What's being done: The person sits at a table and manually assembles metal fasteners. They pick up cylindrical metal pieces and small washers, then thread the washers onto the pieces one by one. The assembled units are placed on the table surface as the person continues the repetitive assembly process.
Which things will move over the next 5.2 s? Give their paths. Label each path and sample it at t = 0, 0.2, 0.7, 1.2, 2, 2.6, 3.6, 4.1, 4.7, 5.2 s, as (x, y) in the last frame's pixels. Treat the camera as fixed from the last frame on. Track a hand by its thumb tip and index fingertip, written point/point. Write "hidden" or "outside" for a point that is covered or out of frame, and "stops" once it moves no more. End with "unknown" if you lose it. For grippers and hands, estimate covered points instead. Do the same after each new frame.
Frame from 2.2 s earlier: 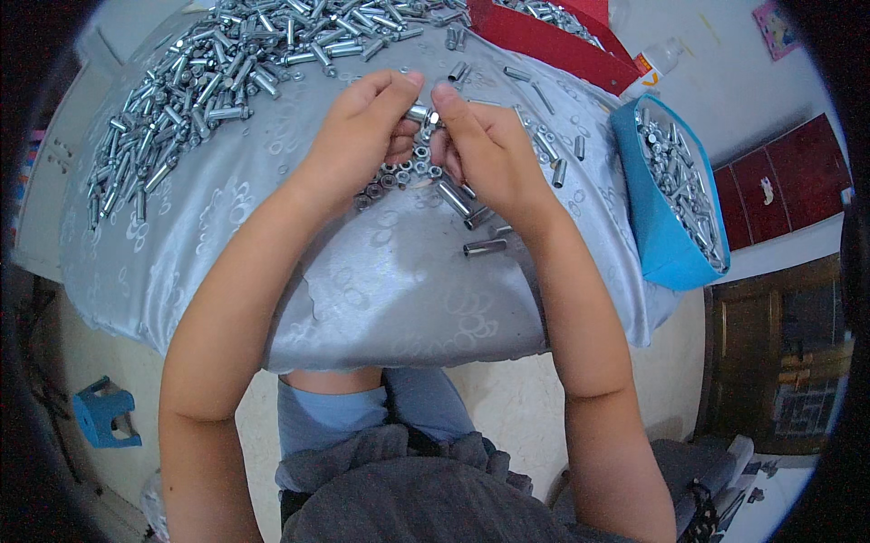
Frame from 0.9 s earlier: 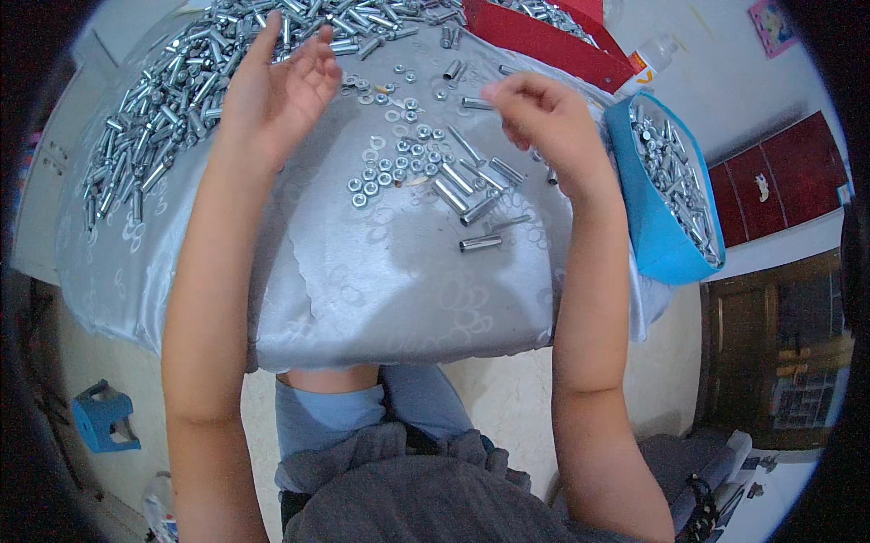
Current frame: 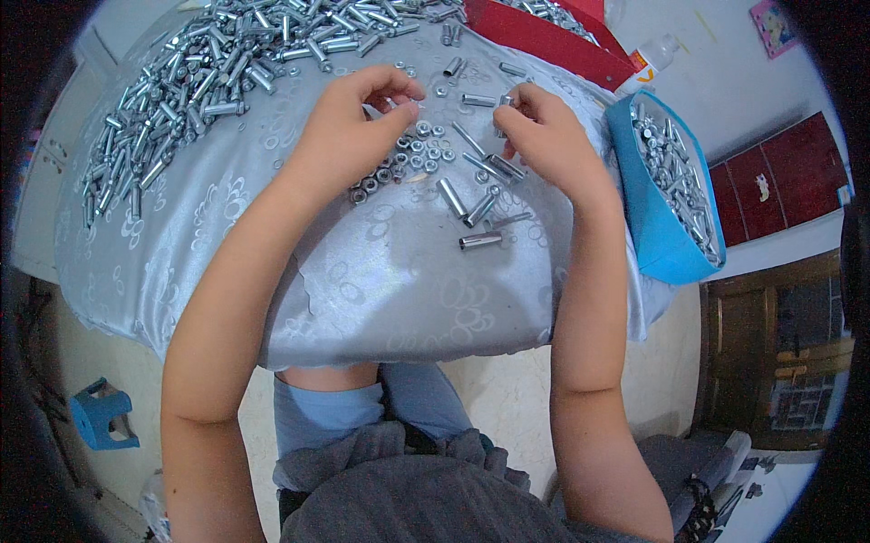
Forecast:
silver metal sleeve: (377, 109) (376, 110) (380, 116) (386, 102) (398, 74) hidden hidden hidden hidden (402, 98)
silver threaded bolt: (468, 140) (468, 140) (468, 140) (464, 136) (471, 107) (453, 104) hidden hidden hidden hidden
flat metal washer: hidden hidden hidden hidden hidden hidden hidden (422, 127) (411, 133) (432, 86)
left hand: (415, 112)/(417, 99) (408, 109)/(407, 100) (406, 113)/(411, 103) (410, 109)/(413, 97) (400, 58)/(412, 85) (432, 78)/(422, 108) (427, 76)/(427, 97) (392, 68)/(394, 94) (406, 74)/(406, 96) (414, 79)/(409, 102)
right hand: (502, 115)/(510, 121) (495, 112)/(502, 117) (470, 136)/(484, 132) (473, 140)/(489, 130) (476, 83)/(448, 100) (434, 113)/(431, 103) (444, 90)/(443, 84) (438, 122)/(431, 112) (425, 132)/(418, 117) (444, 88)/(442, 77)

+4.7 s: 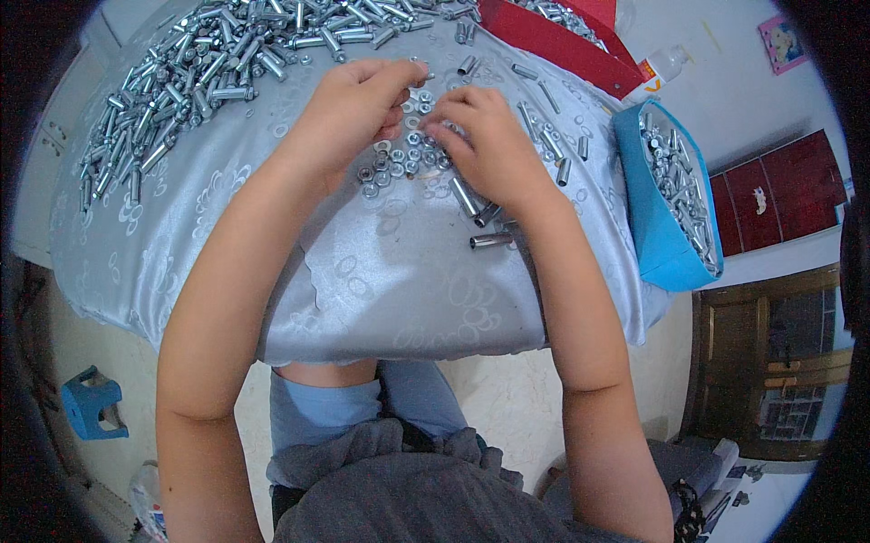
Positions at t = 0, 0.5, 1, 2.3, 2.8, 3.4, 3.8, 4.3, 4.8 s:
silver metal sleeve: hidden (424, 93) (406, 92) (414, 87) hidden hidden hidden hidden (402, 102)
flat metal washer: (426, 129) (452, 83) (442, 88) (438, 82) hidden hidden hidden hidden hidden
small spring washer: hidden hidden hidden hidden hidden (436, 129) (429, 130) (451, 85) (449, 92)
left hand: (427, 69)/(425, 91) (436, 74)/(429, 98) (423, 69)/(425, 88) (424, 63)/(413, 89) (445, 73)/(446, 94) (435, 69)/(443, 95) (432, 75)/(439, 97) stops
right hand: (440, 128)/(433, 113) (465, 85)/(462, 74) (455, 92)/(453, 86) (451, 95)/(449, 82) (458, 96)/(457, 81) (449, 135)/(444, 127) (446, 136)/(441, 127) (455, 92)/(451, 90) (456, 93)/(450, 87)

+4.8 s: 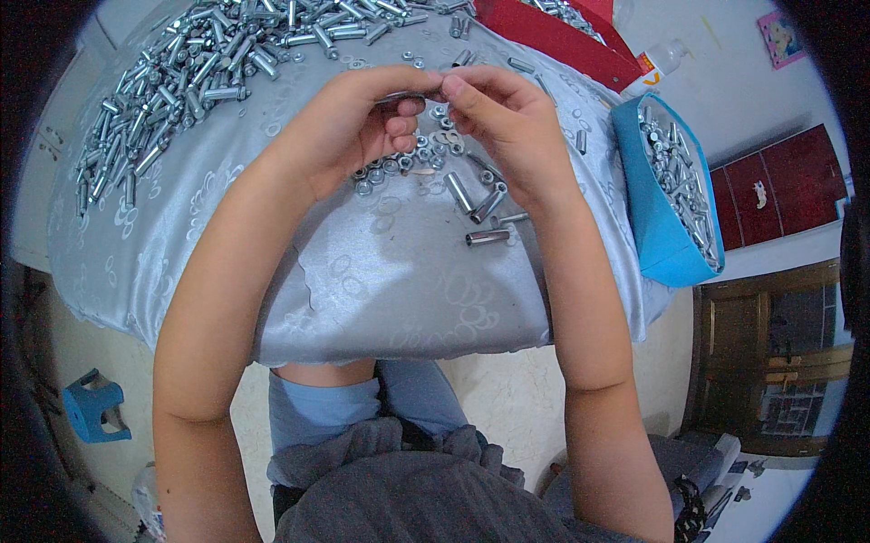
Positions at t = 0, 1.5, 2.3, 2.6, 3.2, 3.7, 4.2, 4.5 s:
silver metal sleeve: (394, 98) (399, 87) (413, 94) (409, 101) (406, 118) (387, 93) stops
silver threaded bolt: hidden hidden (427, 91) (427, 100) (420, 122) (401, 96) (398, 92) (401, 98)
flat metal washer: hidden hidden hidden hidden (420, 120) (396, 94) stops
small spring washer: (443, 87) hidden hidden hidden (425, 123) (400, 96) stops
silver hex nut: hidden (447, 122) (443, 88) (444, 97) (434, 125) (413, 100) (410, 93) (413, 99)
left hand: (429, 75)/(438, 96) (418, 67)/(421, 93) (426, 71)/(428, 100) (431, 74)/(427, 109) (433, 75)/(427, 115) (397, 47)/(400, 80) (380, 50)/(393, 77) (384, 60)/(395, 84)
right hand: (450, 88)/(444, 81) (461, 132)/(469, 117) (450, 91)/(442, 77) (453, 97)/(436, 93) (443, 121)/(422, 97) (426, 122)/(424, 93) (419, 114)/(423, 85) (417, 115)/(422, 94)

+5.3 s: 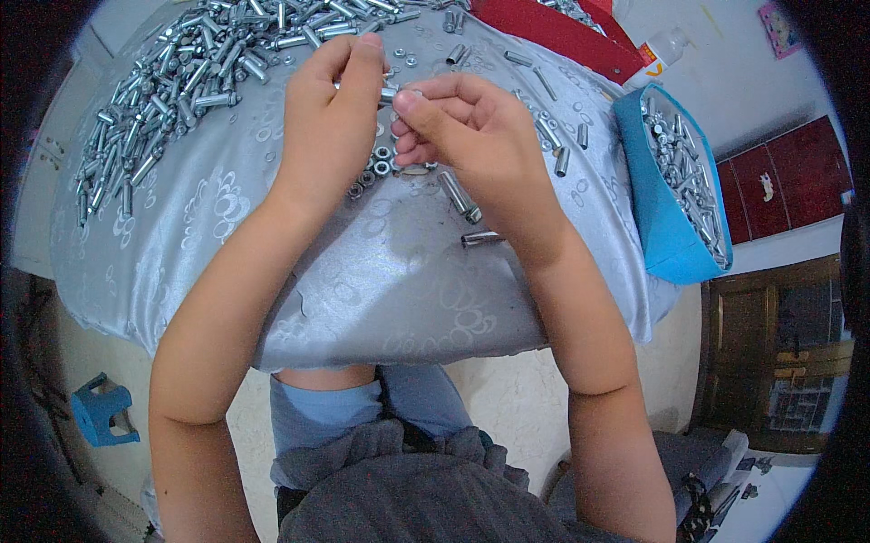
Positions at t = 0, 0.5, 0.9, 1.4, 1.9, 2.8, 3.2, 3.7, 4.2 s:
silver metal sleeve: (382, 95) (375, 93) (358, 80) hidden hidden (372, 84) (385, 97) (392, 105) (395, 118)
silver threaded bolt: (390, 95) (386, 94) (374, 80) hidden hidden (385, 83) (404, 97) (404, 106) (405, 121)
flat metal washer: (386, 95) (386, 94) (369, 80) hidden hidden (382, 83) (397, 96) (402, 106) hidden
small spring washer: hidden hidden (371, 80) hidden hidden hidden (402, 97) (407, 106) hidden
silver hex nut: (398, 96) (396, 95) hidden hidden hidden (385, 398) (437, 108) (416, 105) (411, 124)
left hand: (378, 39)/(385, 72) (372, 50)/(384, 80) (356, 43)/(363, 67) (351, 49)/(351, 69) (344, 55)/(344, 73) (370, 60)/(374, 78) (387, 63)/(389, 84) (404, 67)/(401, 94) (414, 73)/(412, 104)
right hand: (406, 103)/(407, 106) (402, 123)/(410, 122) (408, 122)/(425, 112) (390, 241)/(413, 226) (395, 406)/(396, 393) (400, 404)/(392, 392) (437, 120)/(441, 106) (427, 121)/(425, 109) (426, 132)/(416, 100)

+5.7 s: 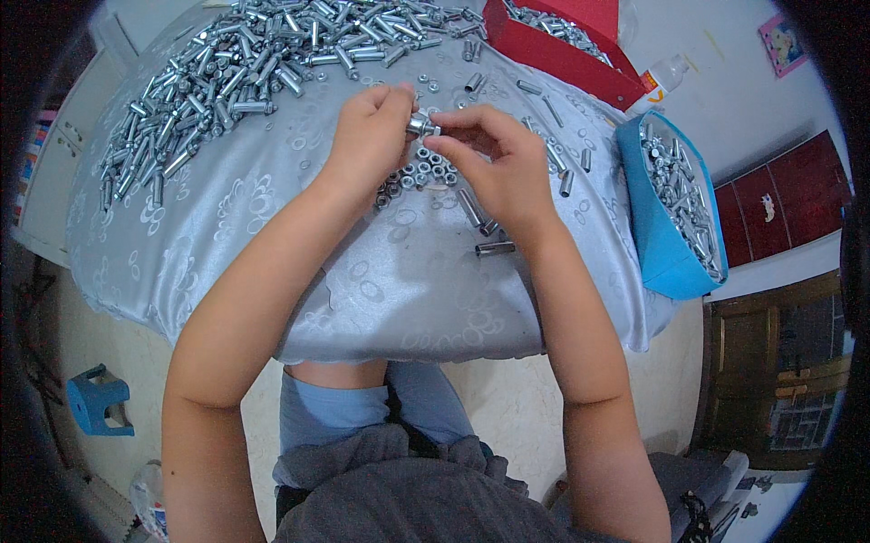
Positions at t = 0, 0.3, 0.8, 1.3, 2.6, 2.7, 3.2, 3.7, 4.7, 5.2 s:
silver metal sleeve: hidden hidden hidden hidden hidden hidden hidden hidden (456, 14) outside
left hand: (414, 82)/(417, 111) (412, 87)/(420, 115) (416, 83)/(421, 110) (420, 89)/(427, 116) (427, 87)/(428, 115) (427, 81)/(426, 115) (488, 178)/(467, 182) (294, 34)/(330, 53) (396, 83)/(409, 96) (384, 81)/(403, 94)
right hand: (436, 143)/(439, 125) (433, 135)/(430, 136) (442, 154)/(451, 136) (439, 157)/(451, 127) (425, 144)/(433, 154) (439, 124)/(439, 170) (557, 77)/(536, 123) (536, 83)/(522, 124) (463, 15)/(462, 13) outside

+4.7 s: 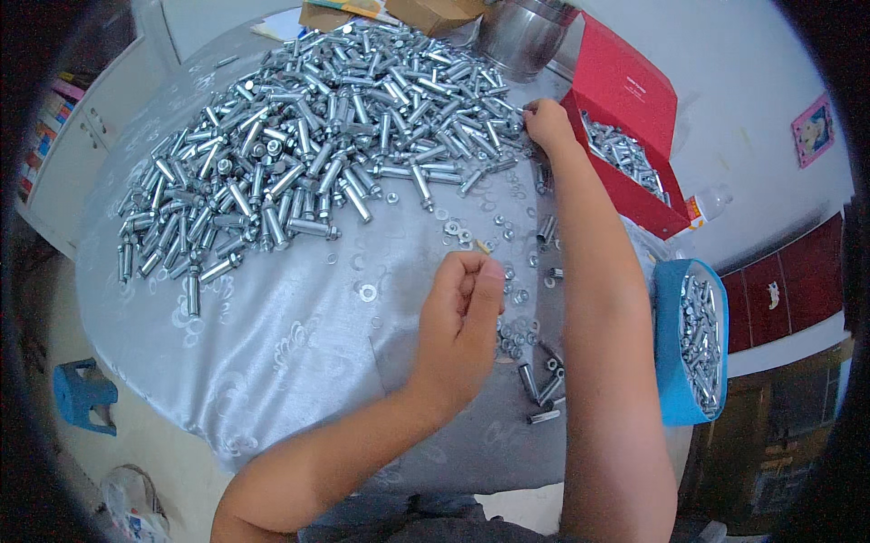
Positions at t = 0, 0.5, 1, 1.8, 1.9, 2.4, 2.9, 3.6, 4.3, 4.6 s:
silver metal sleeve: (522, 111) (547, 89) (639, 261) (610, 293) (616, 294) (607, 294) (600, 280) (559, 308) (594, 320) (594, 325)
silver threaded bolt: (556, 355) (556, 355) (556, 355) (556, 355) (556, 355) (568, 341) (512, 227) (547, 291) (565, 302) (573, 309)
left hand: (493, 267)/(501, 279) (478, 258)/(492, 269) (422, 199)/(406, 190) (519, 341)/(532, 325) (531, 384)/(548, 370) (534, 344)/(554, 337) (525, 248)/(516, 195) (559, 288)/(555, 252) (568, 294)/(568, 271) (573, 323)/(570, 290)
right hand: (530, 114)/(528, 110) (535, 87)/(546, 88) (642, 268)/(646, 259) (608, 302)/(622, 291) (613, 304)/(626, 292) (606, 301)/(615, 289) (609, 302)/(602, 273) (566, 329)/(558, 304) (601, 323)/(584, 312) (588, 333)/(580, 306)

